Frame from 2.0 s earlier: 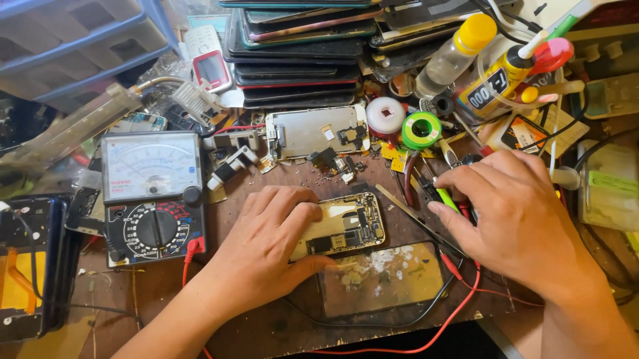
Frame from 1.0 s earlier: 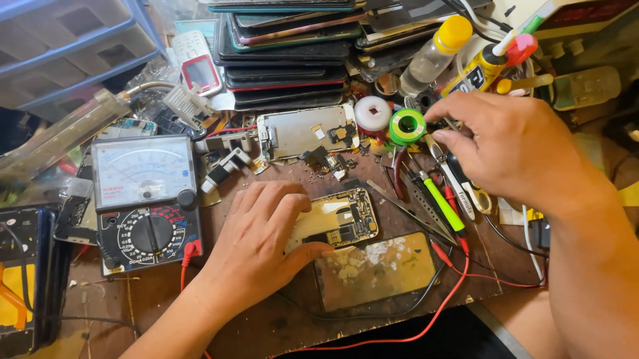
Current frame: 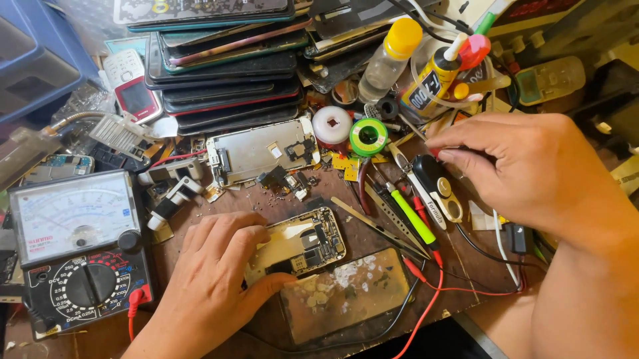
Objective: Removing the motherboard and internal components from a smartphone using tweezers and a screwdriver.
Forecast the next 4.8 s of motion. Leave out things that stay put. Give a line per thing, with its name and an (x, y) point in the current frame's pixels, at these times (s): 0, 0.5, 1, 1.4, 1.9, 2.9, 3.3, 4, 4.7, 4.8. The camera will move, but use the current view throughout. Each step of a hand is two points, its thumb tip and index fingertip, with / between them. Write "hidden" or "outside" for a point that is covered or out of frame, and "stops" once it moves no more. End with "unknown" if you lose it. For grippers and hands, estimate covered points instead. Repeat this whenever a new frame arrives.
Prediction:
opened smartphone chassis with motherboard: (293, 247) (294, 247) (292, 247) (289, 248) (287, 248) (262, 260) (262, 260) (281, 253) stops
silver precision screwdriver with black cap: hidden hidden hidden (390, 126) (362, 107) (313, 210) (313, 216) (376, 205) (360, 218) (360, 221)
left hand: (293, 278)/(266, 236) (293, 279)/(266, 235) (295, 280)/(266, 239) (293, 278)/(265, 237) (292, 277)/(261, 239) (249, 241)/(233, 236) (240, 234)/(227, 243) (299, 282)/(263, 250) (294, 284)/(253, 243) (294, 285)/(251, 243)
right hand: (449, 153)/(431, 145) (454, 162)/(432, 133) (405, 135)/(389, 122) (399, 129)/(385, 114) (416, 118)/(390, 112) (350, 200)/(328, 200) (354, 232)/(338, 204) (372, 208)/(389, 177) (356, 220)/(375, 189) (356, 222)/(374, 191)

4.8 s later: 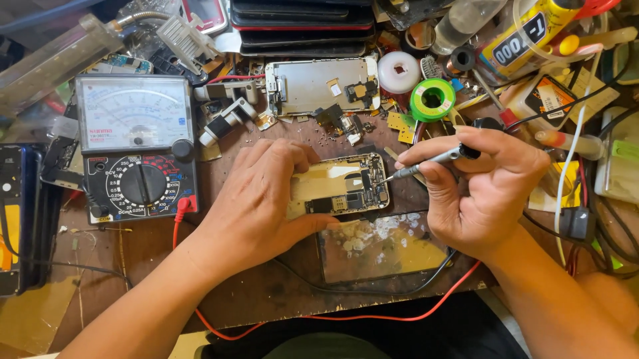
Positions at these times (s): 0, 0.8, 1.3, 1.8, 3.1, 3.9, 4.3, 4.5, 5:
silver precision screwdriver with black cap: (431, 163) (430, 166) (426, 168) (414, 166) (405, 166) stops
right hand: (426, 164)/(458, 130) (428, 163)/(462, 130) (427, 165)/(463, 137) (388, 179)/(422, 141) (398, 170)/(436, 140) (397, 168)/(434, 140) (401, 169)/(435, 143) (406, 175)/(416, 143) (389, 196)/(430, 144)

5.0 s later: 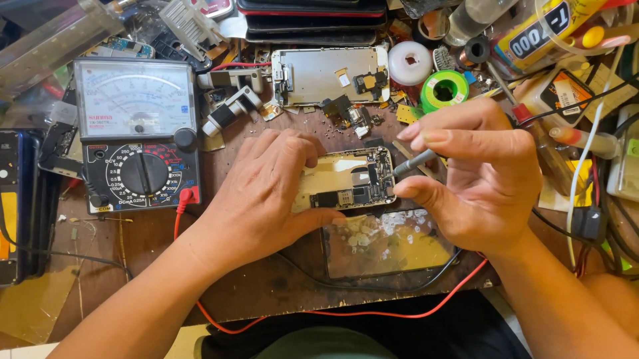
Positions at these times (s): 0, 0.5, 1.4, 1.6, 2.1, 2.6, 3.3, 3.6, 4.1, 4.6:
silver precision screwdriver with black cap: (421, 159) (413, 160) (419, 151) (434, 145) (439, 130) (403, 146) (403, 143) (405, 144) (408, 145) (423, 142)
left hand: (345, 219)/(309, 169) (347, 220)/(312, 167) (344, 219)/(312, 168) (342, 218)/(312, 166) (341, 217)/(312, 167) (346, 219)/(306, 160) (349, 229)/(321, 163) (356, 228)/(333, 161) stops
right hand: (401, 191)/(447, 138) (394, 172)/(427, 142) (407, 170)/(437, 125) (419, 157)/(466, 112) (428, 128)/(503, 103) (390, 146)/(451, 129) (391, 145)/(447, 130) (391, 146)/(448, 130) (393, 145)/(449, 131) (407, 139)/(467, 128)

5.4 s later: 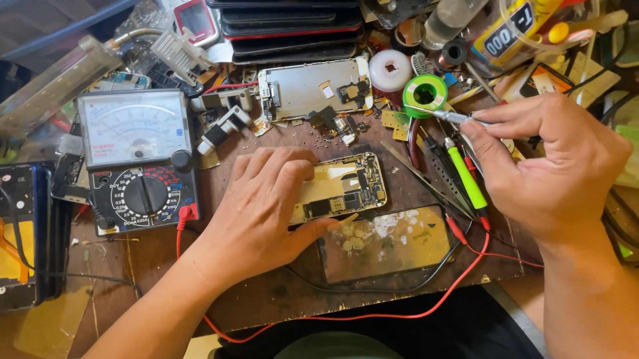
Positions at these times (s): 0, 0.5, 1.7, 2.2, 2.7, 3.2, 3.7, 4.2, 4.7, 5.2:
silver precision screwdriver with black cap: (461, 119) (452, 147) (441, 143) stops
long metal tweezers: (425, 182) (425, 182) (419, 177) (427, 173) (455, 144) (481, 160) (474, 176) (473, 176) (470, 189) (460, 195)
left hand: (336, 221)/(309, 177) (338, 223)/(305, 179) (338, 223)/(309, 179) (337, 223)/(310, 175) (336, 224)/(313, 177) (340, 242)/(312, 176) (334, 232)/(307, 170) (326, 227)/(309, 172) (335, 235)/(310, 188) (334, 234)/(301, 192)
right hand: (467, 112)/(499, 136) (457, 159)/(476, 159) (432, 183)/(451, 174) (434, 185)/(455, 181) (423, 184)/(456, 172) (421, 174)/(436, 151) (421, 173)/(444, 162) (419, 177)/(437, 163) (412, 178)/(429, 168) (401, 184)/(424, 173)

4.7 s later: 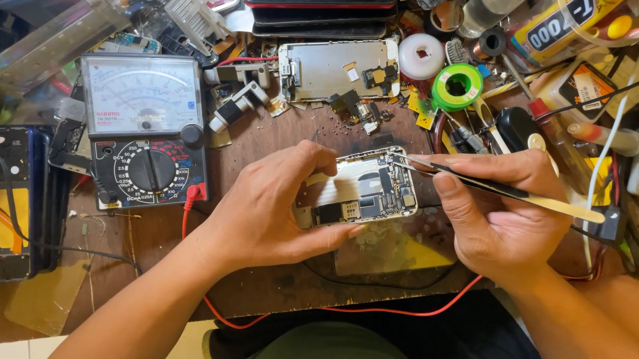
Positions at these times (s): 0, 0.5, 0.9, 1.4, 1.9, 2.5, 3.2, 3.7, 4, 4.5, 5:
opened smartphone chassis with motherboard: (356, 188) (355, 186) (355, 185) (356, 186) (356, 190) (355, 191) (354, 196) (352, 207) stops
long metal tweezers: (501, 189) (491, 196) (482, 200) (494, 190) (491, 194) (471, 198) (493, 168) (424, 156) (439, 151) (436, 147) (442, 153)
left hand: (355, 228)/(331, 176) (353, 227)/(321, 180) (351, 227)/(317, 178) (356, 227)/(320, 183) (353, 226)/(327, 184) (357, 227)/(326, 185) (354, 228)/(328, 191) (356, 241)/(336, 196) (353, 237)/(336, 193) stops
right hand: (442, 174)/(462, 165) (430, 179)/(458, 169) (426, 181)/(438, 171) (442, 177)/(468, 165) (435, 184)/(454, 169) (417, 182)/(428, 173) (443, 155)/(457, 152) (381, 150)/(385, 143) (395, 146)/(404, 127) (397, 139)/(405, 133) (403, 138)/(409, 133)

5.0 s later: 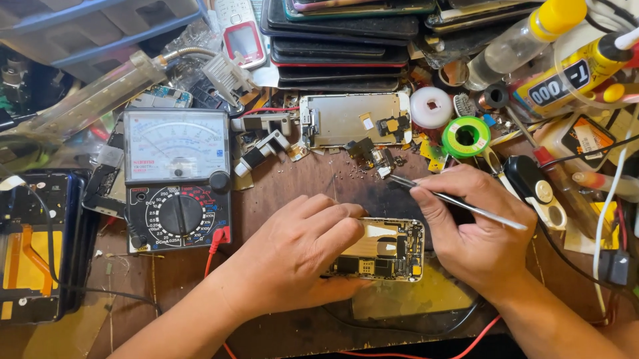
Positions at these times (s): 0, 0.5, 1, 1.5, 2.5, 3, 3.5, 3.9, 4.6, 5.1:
opened smartphone chassis with motherboard: (369, 249) (370, 240) (370, 238) (369, 241) (368, 217) (361, 209) (363, 208) (364, 215) stops
long metal tweezers: (457, 202) (479, 198) (480, 205) (475, 202) (507, 210) (495, 238) (506, 244) (492, 243) (485, 241) (477, 243)
left hand: (372, 280)/(355, 238) (371, 275)/(343, 233) (373, 274)/(347, 230) (373, 276)/(344, 237) (372, 252)/(341, 214) (367, 243)/(330, 210) (369, 246)/(334, 207) (370, 253)/(339, 208) (368, 255)/(334, 214) (369, 255)/(324, 219)
right hand: (419, 187)/(425, 182) (443, 184)/(452, 175) (440, 190)/(451, 179) (438, 185)/(449, 176) (461, 195)/(478, 181) (479, 233)/(487, 215) (456, 238)/(459, 212) (439, 228)/(440, 215) (434, 225)/(444, 213) (433, 229)/(450, 219)

